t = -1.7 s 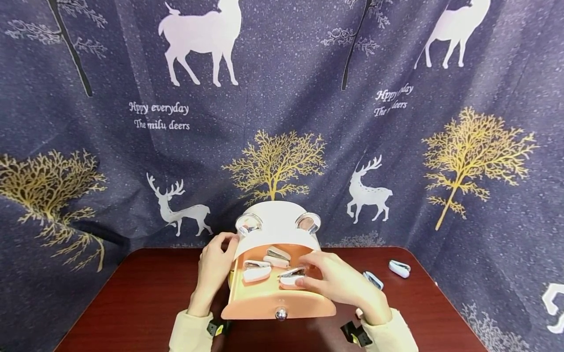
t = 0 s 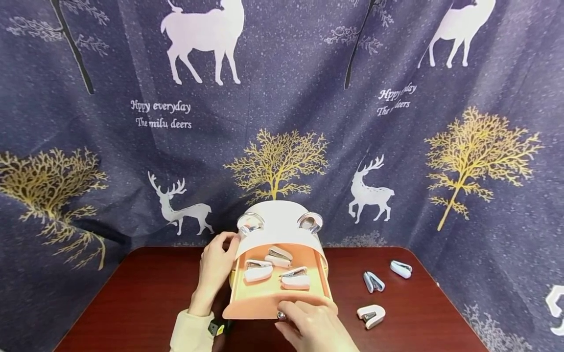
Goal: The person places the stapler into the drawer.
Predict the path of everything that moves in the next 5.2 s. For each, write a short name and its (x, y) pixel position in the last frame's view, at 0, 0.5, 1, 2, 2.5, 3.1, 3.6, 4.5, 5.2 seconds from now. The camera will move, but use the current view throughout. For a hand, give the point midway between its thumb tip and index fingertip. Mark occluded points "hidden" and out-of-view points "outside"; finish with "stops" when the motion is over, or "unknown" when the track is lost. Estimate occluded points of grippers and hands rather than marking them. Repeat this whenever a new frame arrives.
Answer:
peach drawer with silver knob: (280, 293) (281, 289) (279, 279) (277, 265) (278, 261) stops
right hand: (276, 323) (278, 312) (277, 298) (277, 275) (277, 268) (278, 267) (277, 266) (283, 271) (284, 290)

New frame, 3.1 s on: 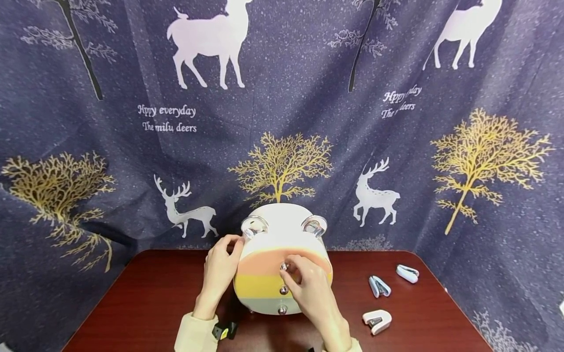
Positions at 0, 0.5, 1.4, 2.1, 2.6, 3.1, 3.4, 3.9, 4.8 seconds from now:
right hand: (281, 270) (281, 269) (287, 274) (288, 293) (283, 290) (280, 291) (280, 291) (280, 294) (281, 310)

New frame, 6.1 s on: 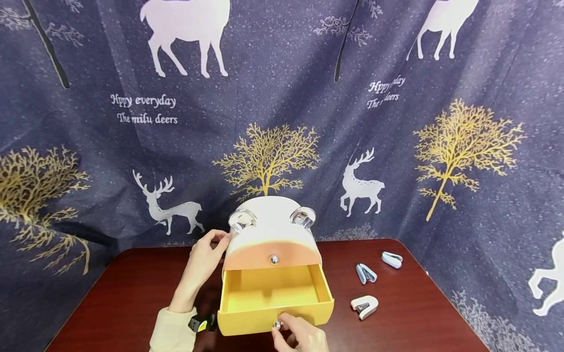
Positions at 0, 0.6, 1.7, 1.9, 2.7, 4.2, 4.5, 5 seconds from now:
white mini stapler: (365, 306) (365, 306) (365, 306) (365, 306) (366, 306) (364, 280) (362, 273) (342, 275)
right hand: (273, 328) (275, 332) (363, 287) (371, 295) (368, 310) (361, 287) (358, 280) (338, 281)

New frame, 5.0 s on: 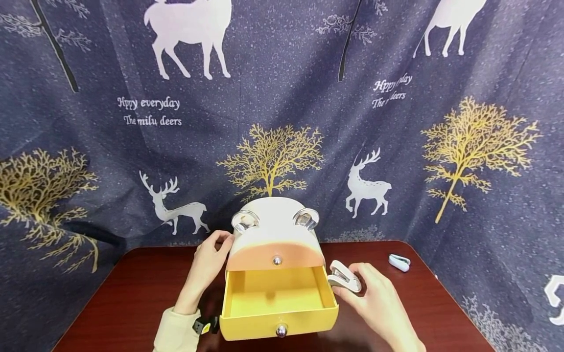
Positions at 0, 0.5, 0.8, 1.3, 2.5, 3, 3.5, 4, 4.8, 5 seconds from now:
white mini stapler: (345, 278) (317, 285) (292, 286) (262, 287) (249, 295) stops
right hand: (340, 284) (313, 290) (290, 293) (262, 295) (255, 302) (250, 301) (244, 299) (273, 295) (351, 295) (361, 296)

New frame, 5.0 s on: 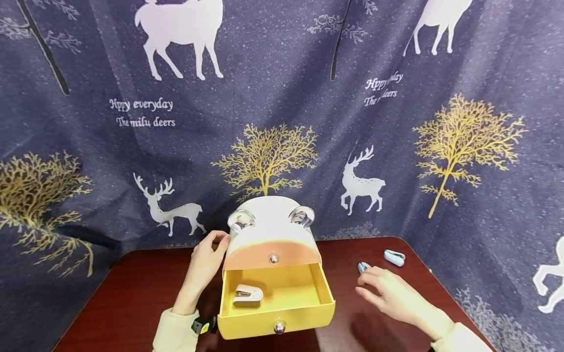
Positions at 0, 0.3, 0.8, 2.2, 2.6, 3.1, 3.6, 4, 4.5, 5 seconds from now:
light blue mini stapler: (365, 268) (365, 268) (367, 272) (368, 271) (366, 265) (365, 254) (357, 253) (336, 259) (312, 280) (291, 281)
right hand: (357, 292) (364, 293) (366, 277) (372, 278) (369, 272) (368, 260) (361, 256) (342, 262) (321, 283) (300, 287)

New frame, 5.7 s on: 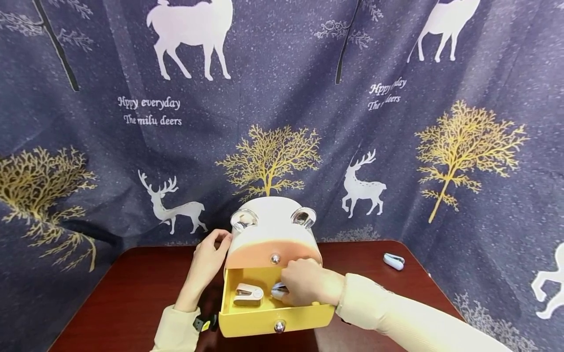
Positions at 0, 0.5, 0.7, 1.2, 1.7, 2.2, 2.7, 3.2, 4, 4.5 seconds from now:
right hand: (283, 293) (280, 290) (281, 293) (277, 295) (278, 293) (289, 301) (304, 286) (335, 278) (382, 257) (388, 254)

